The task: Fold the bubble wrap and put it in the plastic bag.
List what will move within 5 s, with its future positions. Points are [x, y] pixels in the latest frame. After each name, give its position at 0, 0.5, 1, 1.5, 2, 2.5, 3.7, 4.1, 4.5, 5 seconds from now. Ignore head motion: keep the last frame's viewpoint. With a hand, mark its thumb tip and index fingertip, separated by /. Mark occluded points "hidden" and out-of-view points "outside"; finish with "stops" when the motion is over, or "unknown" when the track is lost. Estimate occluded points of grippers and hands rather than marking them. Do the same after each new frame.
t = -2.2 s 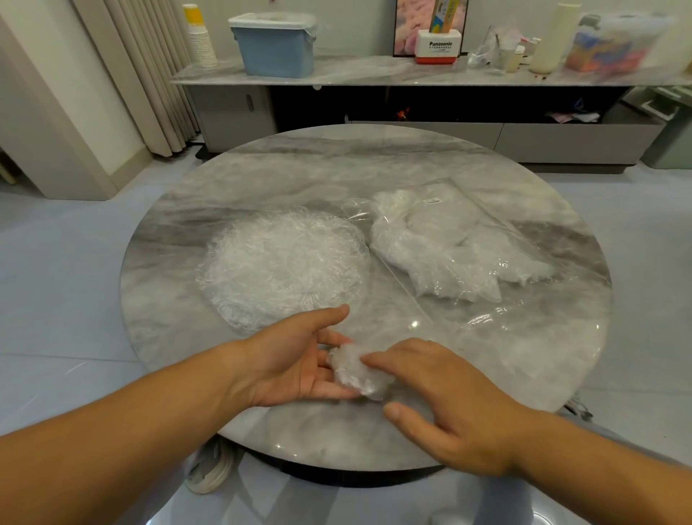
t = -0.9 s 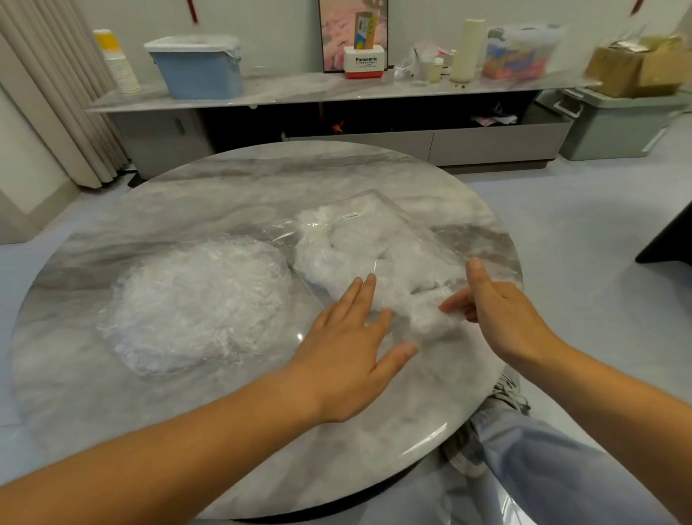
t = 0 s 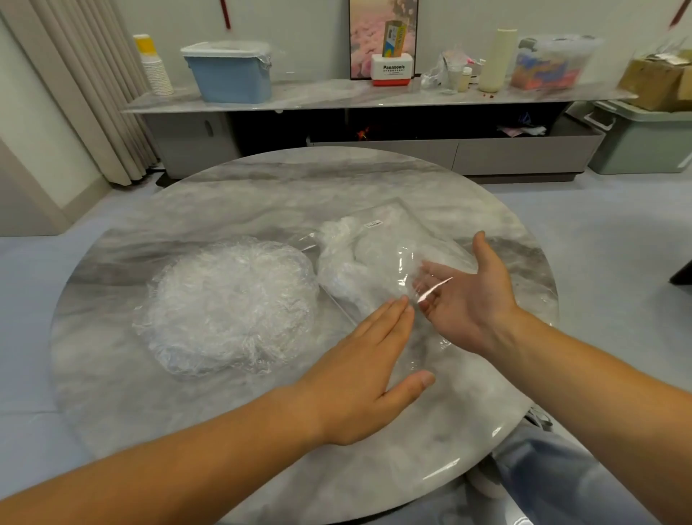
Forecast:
clear crinkled plastic wrap: hidden hidden hidden hidden [233, 327] [281, 397] [275, 392] [283, 392] [252, 420] [257, 442]
left hand: [430, 372]/[416, 300] [408, 378]/[405, 311] [282, 339]/[286, 330] [222, 343]/[235, 315] [237, 392]/[236, 319] [259, 465]/[266, 443] [268, 386]/[237, 356] [266, 384]/[234, 354] [241, 407]/[233, 376] [265, 404]/[227, 414]
right hand: [477, 229]/[414, 266] [476, 265]/[444, 293] [320, 340]/[326, 350] [242, 386]/[249, 364] [265, 409]/[267, 360] [334, 478]/[311, 450] [264, 354]/[259, 357] [264, 328]/[275, 352] [272, 435]/[269, 427] [275, 510]/[262, 460]

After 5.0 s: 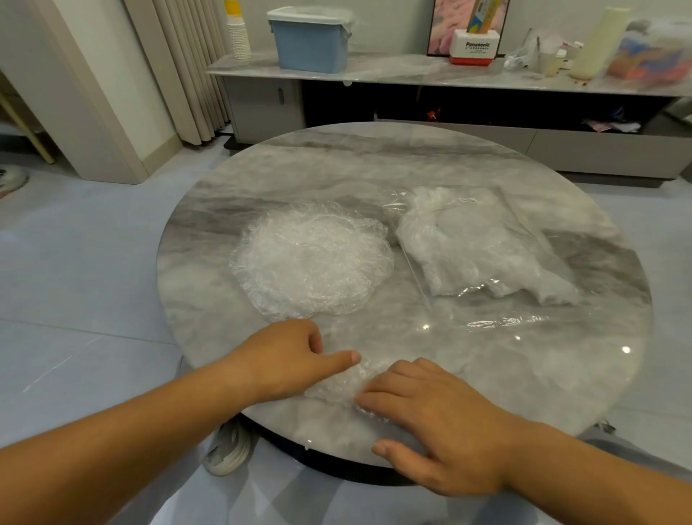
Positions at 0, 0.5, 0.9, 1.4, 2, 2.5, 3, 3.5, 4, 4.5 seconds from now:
clear crinkled plastic wrap: [351, 385] [341, 374] [360, 384] [380, 377] [385, 383] [372, 365] [384, 358] [373, 365] [390, 322] [496, 301]
left hand: [361, 353]/[318, 358] [329, 347]/[315, 351] [356, 349]/[353, 360] [362, 382]/[371, 350] [377, 361]/[369, 335] [371, 364]/[365, 353] [378, 358]/[380, 343] [369, 341]/[394, 357] [388, 324]/[394, 306] [494, 283]/[483, 268]
right hand: [373, 445]/[354, 402] [366, 437]/[345, 384] [365, 434]/[351, 405] [399, 427]/[368, 396] [411, 461]/[392, 425] [413, 385]/[395, 356] [433, 305]/[399, 315] [396, 394]/[378, 359] [440, 322]/[413, 319] [567, 266]/[516, 305]

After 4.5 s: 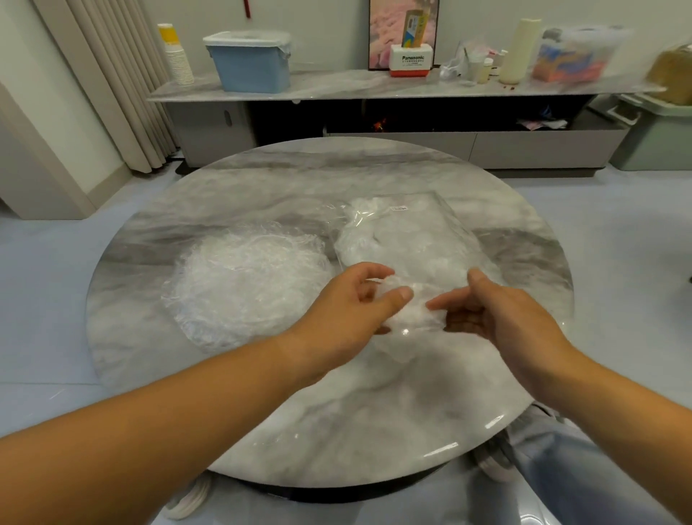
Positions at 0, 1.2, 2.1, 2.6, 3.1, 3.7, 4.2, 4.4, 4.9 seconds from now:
left hand: [406, 290]/[400, 275] [420, 370]/[399, 300] [317, 316]/[312, 285] [267, 298]/[251, 317] [259, 310]/[256, 307] [280, 439]/[293, 405] [270, 388]/[270, 368] [269, 367]/[261, 366] [275, 358]/[244, 339]
right hand: [468, 267]/[429, 309] [449, 241]/[385, 278] [396, 272]/[401, 299] [304, 360]/[336, 358] [322, 345]/[346, 348] [329, 426]/[320, 397] [335, 367]/[320, 374] [326, 379]/[322, 369] [307, 414]/[303, 391]

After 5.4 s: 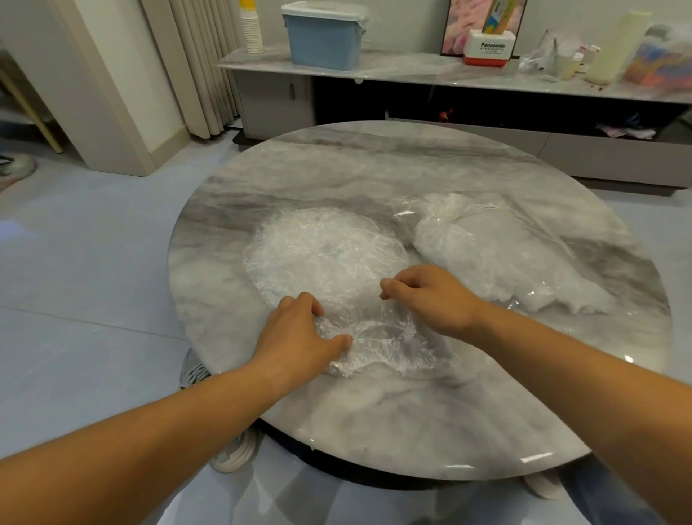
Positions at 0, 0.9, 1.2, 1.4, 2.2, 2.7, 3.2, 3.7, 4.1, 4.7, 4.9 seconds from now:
clear crinkled plastic wrap: [378, 336] [364, 359] [356, 355] [352, 357] [396, 350] [396, 354] [393, 329] [404, 351] [406, 343] [452, 301] [505, 310]
left hand: [353, 334]/[322, 310] [355, 357]/[325, 339] [348, 348]/[319, 337] [354, 340]/[328, 336] [372, 342]/[377, 330] [401, 344]/[386, 315] [390, 323]/[382, 318] [402, 352]/[404, 339] [399, 294]/[422, 336] [465, 303]/[457, 268] [517, 311]/[506, 266]
right hand: [381, 281]/[397, 304] [384, 408]/[378, 396] [377, 405]/[369, 370] [363, 414]/[358, 383] [402, 412]/[383, 389] [404, 410]/[393, 390] [428, 306]/[411, 306] [440, 293]/[419, 306] [438, 354]/[415, 330] [525, 290]/[477, 307] [579, 295]/[523, 319]

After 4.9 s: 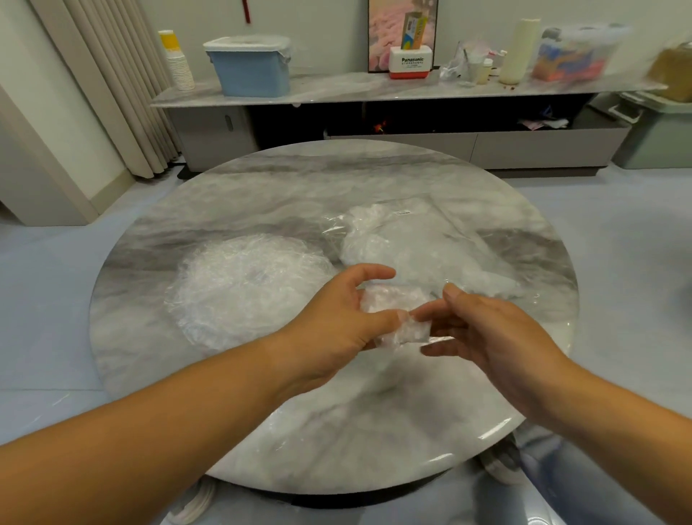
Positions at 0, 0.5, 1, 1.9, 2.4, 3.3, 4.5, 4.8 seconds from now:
clear crinkled plastic wrap: [396, 314] [459, 330] [429, 311] hidden hidden hidden hidden hidden
left hand: [408, 314]/[398, 272] [444, 351]/[426, 314] [434, 362]/[408, 293] [419, 377]/[403, 306] [412, 381]/[400, 312] [284, 320]/[276, 312] [272, 444]/[283, 366] [254, 404]/[266, 378]
right hand: [448, 291]/[412, 320] [511, 272]/[473, 329] [465, 280]/[426, 306] [455, 249]/[408, 281] [440, 240]/[381, 280] [324, 286]/[324, 310] [323, 431]/[312, 402] [337, 376]/[320, 382]

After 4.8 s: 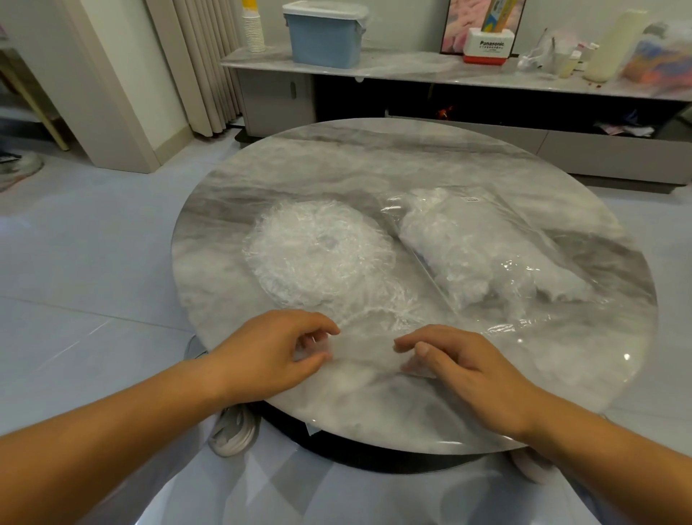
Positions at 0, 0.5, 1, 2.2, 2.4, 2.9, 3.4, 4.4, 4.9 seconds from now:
clear crinkled plastic wrap: [370, 330] [368, 337] [366, 338] [348, 349] [350, 352] [349, 348] [357, 347] [379, 354] [380, 359]
left hand: [333, 355]/[341, 334] [351, 338]/[334, 324] [367, 348]/[333, 321] [356, 342]/[340, 309] [362, 339]/[329, 317] [350, 324]/[316, 331] [349, 314]/[330, 331] [385, 330]/[370, 311] [389, 348]/[379, 336]
right hand: [415, 343]/[394, 346] [400, 362]/[409, 388] [388, 368]/[381, 359] [361, 404]/[348, 373] [366, 417]/[356, 392] [358, 400]/[354, 379] [355, 407]/[346, 384] [397, 399]/[388, 390] [409, 340]/[399, 345]

